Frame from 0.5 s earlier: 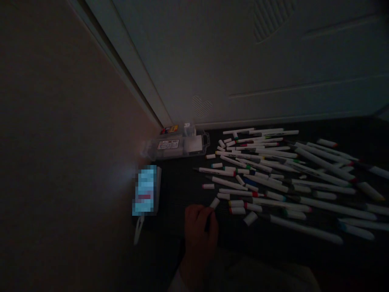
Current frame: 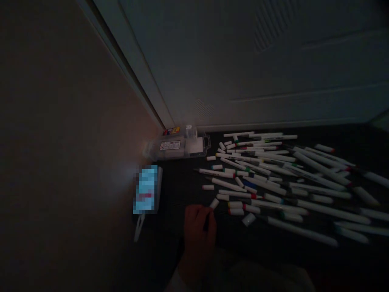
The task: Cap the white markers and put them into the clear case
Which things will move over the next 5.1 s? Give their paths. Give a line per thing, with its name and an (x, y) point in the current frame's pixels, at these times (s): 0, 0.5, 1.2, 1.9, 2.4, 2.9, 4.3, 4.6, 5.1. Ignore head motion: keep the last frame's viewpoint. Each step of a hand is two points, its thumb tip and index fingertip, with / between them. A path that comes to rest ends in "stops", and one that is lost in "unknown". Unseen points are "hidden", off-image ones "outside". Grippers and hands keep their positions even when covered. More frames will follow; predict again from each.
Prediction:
white marker with blue end: (363, 229) (363, 229) (363, 229) (363, 229) (363, 229) (363, 229) (384, 233) outside (367, 261)
left hand: (210, 213)/(214, 209) (213, 211)/(212, 207) (207, 217)/(206, 214) (223, 210)/(220, 205) (220, 203)/(217, 199) (217, 203)/(214, 198) (217, 203)/(214, 200) (219, 204)/(216, 200) (219, 205)/(218, 201)

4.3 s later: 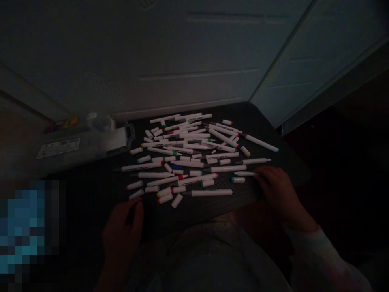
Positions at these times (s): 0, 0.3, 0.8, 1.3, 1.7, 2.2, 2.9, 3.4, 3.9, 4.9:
white marker with blue end: (250, 174) (265, 170) (229, 205) (233, 217) (258, 232) (273, 241) (237, 200) (226, 190) (227, 193) (229, 191)
left hand: (140, 204)/(140, 200) (142, 204)/(142, 200) (142, 205)/(143, 201) (143, 206)/(143, 203) (141, 207)/(143, 204) (140, 206)/(142, 202) (140, 208)/(143, 204) (167, 216)/(166, 209) (178, 208)/(175, 202) (155, 216)/(156, 210)
right hand: (257, 176)/(253, 173) (261, 177)/(261, 172) (233, 206)/(222, 201) (237, 216)/(226, 212) (250, 238)/(217, 238) outside (219, 203)/(224, 213) (208, 193)/(213, 202) (216, 195)/(212, 191) (224, 193)/(218, 188)

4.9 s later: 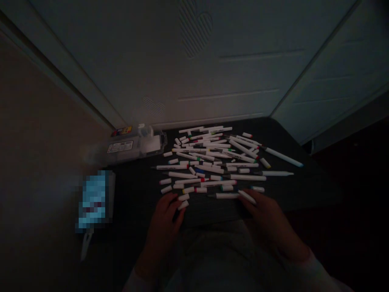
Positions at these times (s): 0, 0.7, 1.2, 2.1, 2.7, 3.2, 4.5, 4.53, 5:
white marker with blue end: (248, 197) (262, 200) stops
left hand: (181, 208)/(182, 203) (193, 176)/(190, 173) (201, 172)/(194, 170) (198, 172)/(200, 171) (198, 171)/(200, 171) (200, 172)/(200, 172) (198, 171)/(199, 170) stops

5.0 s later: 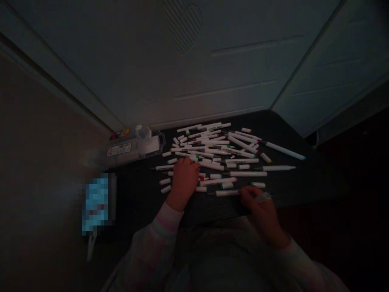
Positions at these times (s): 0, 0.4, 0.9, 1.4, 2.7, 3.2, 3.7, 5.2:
blue marker cap: (202, 170) (202, 170) (202, 170) (200, 169) (197, 164) (177, 175) (181, 203) (173, 207)
left hand: (198, 169)/(200, 167) (199, 169)/(201, 167) (198, 170)/(199, 169) (199, 170)/(199, 168) (196, 168)/(197, 164) (178, 180)/(176, 174) (181, 209)/(182, 200) (178, 198)/(181, 197)

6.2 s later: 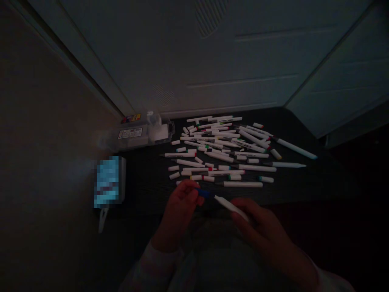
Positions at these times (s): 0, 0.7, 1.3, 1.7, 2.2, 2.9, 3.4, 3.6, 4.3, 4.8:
white marker with blue end: (232, 208) (232, 209) (233, 210) (229, 214) (220, 222) (222, 207) (226, 210) stops
blue marker cap: (204, 193) (208, 196) (213, 201) (210, 208) (206, 202) (202, 196) (206, 205) (208, 209) (209, 214) (209, 210)
left hand: (199, 191)/(197, 189) (204, 196)/(202, 191) (209, 201)/(209, 196) (208, 202)/(205, 207) (217, 200)/(223, 208) (199, 194)/(208, 196) (199, 197)/(199, 214) (202, 203)/(201, 219) (204, 212)/(201, 220) (202, 206)/(202, 224)
right hand: (233, 215)/(226, 209) (231, 214)/(225, 207) (230, 212)/(223, 210) (224, 218)/(218, 215) (215, 227)/(209, 226) (218, 210)/(212, 206) (223, 215)/(216, 208) (225, 217)/(218, 210) (225, 220)/(221, 213) (223, 218)/(219, 214)

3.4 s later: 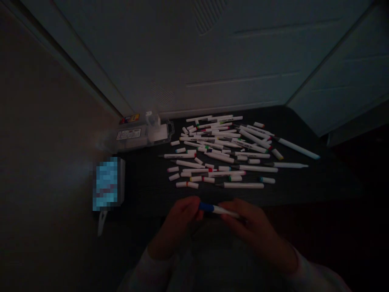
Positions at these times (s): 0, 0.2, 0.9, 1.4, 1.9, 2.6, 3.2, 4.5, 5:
white marker with blue end: (226, 213) (228, 215) (229, 217) (229, 214) (230, 218) (231, 219) (233, 218) hidden hidden
blue marker cap: (206, 208) (208, 212) (209, 217) (209, 213) (210, 216) (211, 218) (214, 218) (241, 207) hidden
left hand: (199, 200)/(199, 217) (202, 206)/(201, 222) (204, 216)/(201, 223) (202, 210)/(202, 227) (201, 209)/(204, 231) (203, 215)/(206, 233) (205, 214)/(208, 233) (211, 212)/(208, 190) (218, 218)/(230, 203)
right hand: (223, 218)/(216, 210) (225, 220)/(218, 213) (225, 223)/(221, 216) (223, 221)/(220, 217) (223, 224)/(219, 219) (225, 226)/(220, 221) (226, 224)/(223, 223) (244, 203)/(234, 218) (233, 199)/(225, 211)

